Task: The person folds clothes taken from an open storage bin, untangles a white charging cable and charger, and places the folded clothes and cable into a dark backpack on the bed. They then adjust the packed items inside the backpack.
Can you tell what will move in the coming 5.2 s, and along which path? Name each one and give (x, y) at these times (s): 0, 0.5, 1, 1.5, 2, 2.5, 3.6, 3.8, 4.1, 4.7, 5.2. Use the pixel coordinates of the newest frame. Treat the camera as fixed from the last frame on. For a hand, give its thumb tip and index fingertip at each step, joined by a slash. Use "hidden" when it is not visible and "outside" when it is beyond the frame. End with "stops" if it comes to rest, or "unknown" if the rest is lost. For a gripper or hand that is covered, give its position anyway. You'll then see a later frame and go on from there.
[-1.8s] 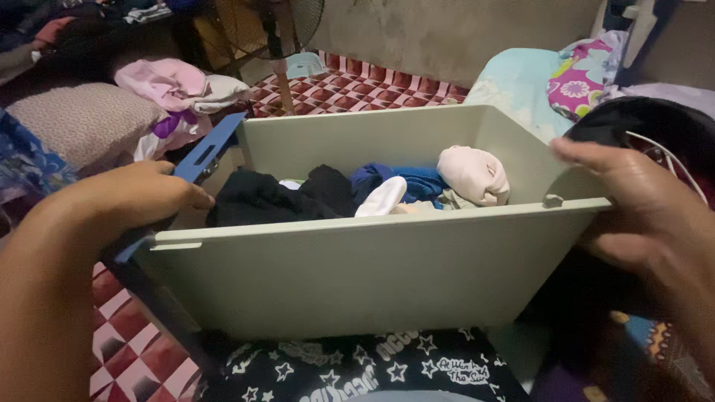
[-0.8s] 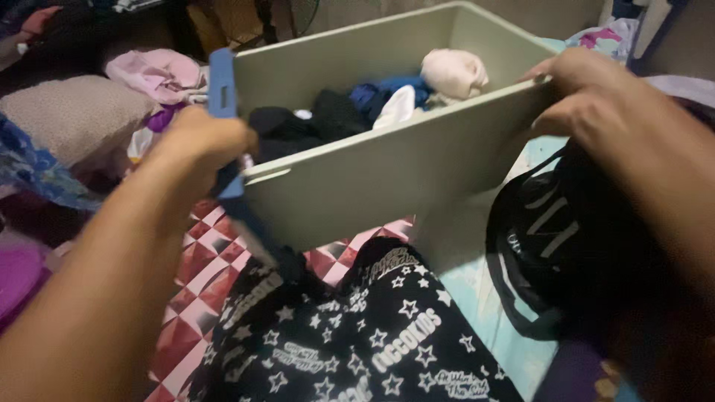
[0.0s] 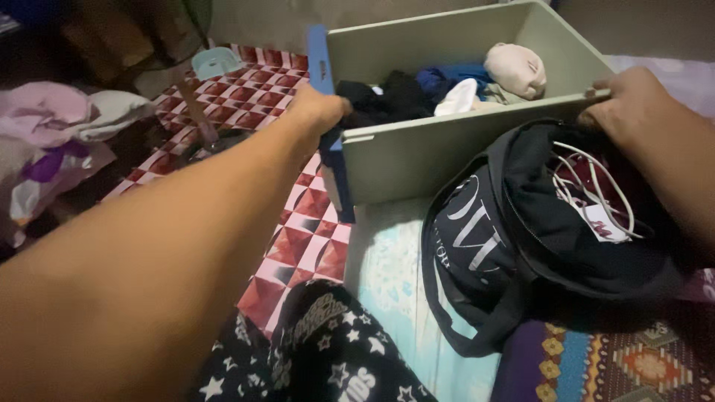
gray-green storage bin with blue front: (458, 114) (526, 110) (553, 107) stops
dark tote bag with white lettering: (547, 229) (547, 229) (596, 234) (563, 227) (445, 238) (408, 252) (414, 280) (420, 275) (425, 278) (401, 243) (398, 294)
left hand: (347, 109)/(332, 101) (417, 96)/(383, 71) (553, 171)/(476, 182) (493, 136)/(486, 140) (402, 139)/(411, 140) (376, 180)/(377, 170) (375, 155)/(362, 183) (363, 98)/(351, 118) (391, 102)/(405, 122) (310, 77)/(310, 97) (408, 109)/(393, 130)
right hand: (602, 65)/(624, 80) (629, 105)/(656, 118) (616, 135)/(645, 145) (589, 114)/(604, 127) (471, 104)/(499, 108) (441, 120)/(470, 120) (416, 105)/(421, 82) (412, 115)/(414, 100) (397, 108)/(399, 96) (390, 156)/(394, 144) (400, 129)/(404, 127)

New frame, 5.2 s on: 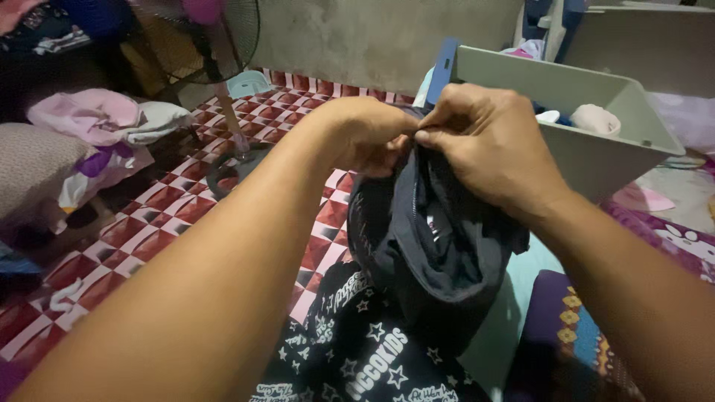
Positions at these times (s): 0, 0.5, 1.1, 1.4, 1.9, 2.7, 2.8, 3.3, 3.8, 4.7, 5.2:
dark tote bag with white lettering: (433, 234) (417, 232) (415, 220) (416, 222) (415, 235) (407, 230) (404, 230) (410, 225) (417, 214) (479, 218) (487, 218)
left hand: (428, 123)/(413, 141) (372, 113)/(351, 120) (340, 204)/(364, 266) (373, 218)/(382, 237) (348, 202)/(354, 204) (361, 91)/(360, 78) (371, 98)/(373, 87) (329, 136)/(332, 132) (327, 179)/(312, 164) (373, 97)/(362, 69) (451, 197)/(423, 151)
right hand: (425, 135)/(428, 133) (394, 213)/(403, 215) (493, 182)/(497, 253) (490, 144)/(482, 165) (322, 200)/(317, 186) (336, 203)/(356, 181) (349, 180)/(359, 163) (391, 135)/(386, 149) (427, 113)/(416, 132) (564, 140)/(545, 152) (593, 168)/(578, 193)

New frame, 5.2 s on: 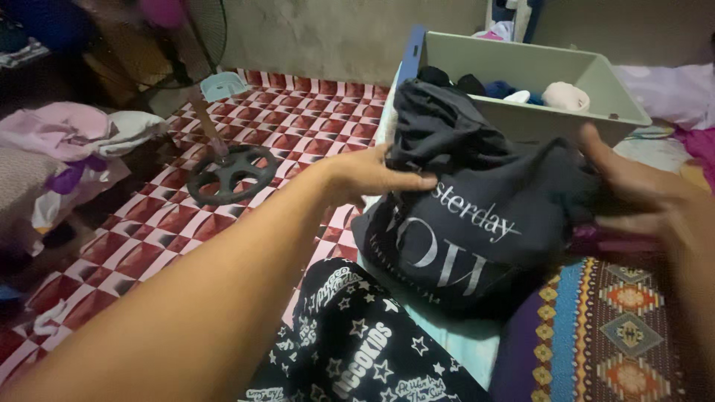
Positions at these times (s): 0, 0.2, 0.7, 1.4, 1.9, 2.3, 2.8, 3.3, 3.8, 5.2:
dark tote bag with white lettering: (469, 207) (465, 208) (490, 197) (467, 186) (472, 190) (471, 186) (479, 183) (479, 177) (464, 176) (463, 171)
purple Hello Kitty pouch: (617, 240) (617, 240) (617, 240) (617, 240) (617, 240) (617, 240) (648, 224) (648, 220) (603, 201) (713, 215)
left hand: (430, 189)/(402, 144) (442, 156)/(430, 118) (424, 72)/(428, 87) (394, 116)/(392, 141) (433, 159)/(395, 181) (437, 160)/(395, 179) (458, 205)/(405, 186) (448, 199)/(413, 194) (446, 176)/(413, 172) (646, 218)/(590, 151)
right hand: (567, 148)/(556, 174) (560, 199)/(560, 216) (592, 121)/(583, 114) (518, 113)/(557, 78) (438, 204)/(463, 150) (480, 177)/(503, 137) (549, 255)/(577, 239) (569, 237)/(572, 227) (609, 168)/(616, 172) (582, 166)/(573, 167)

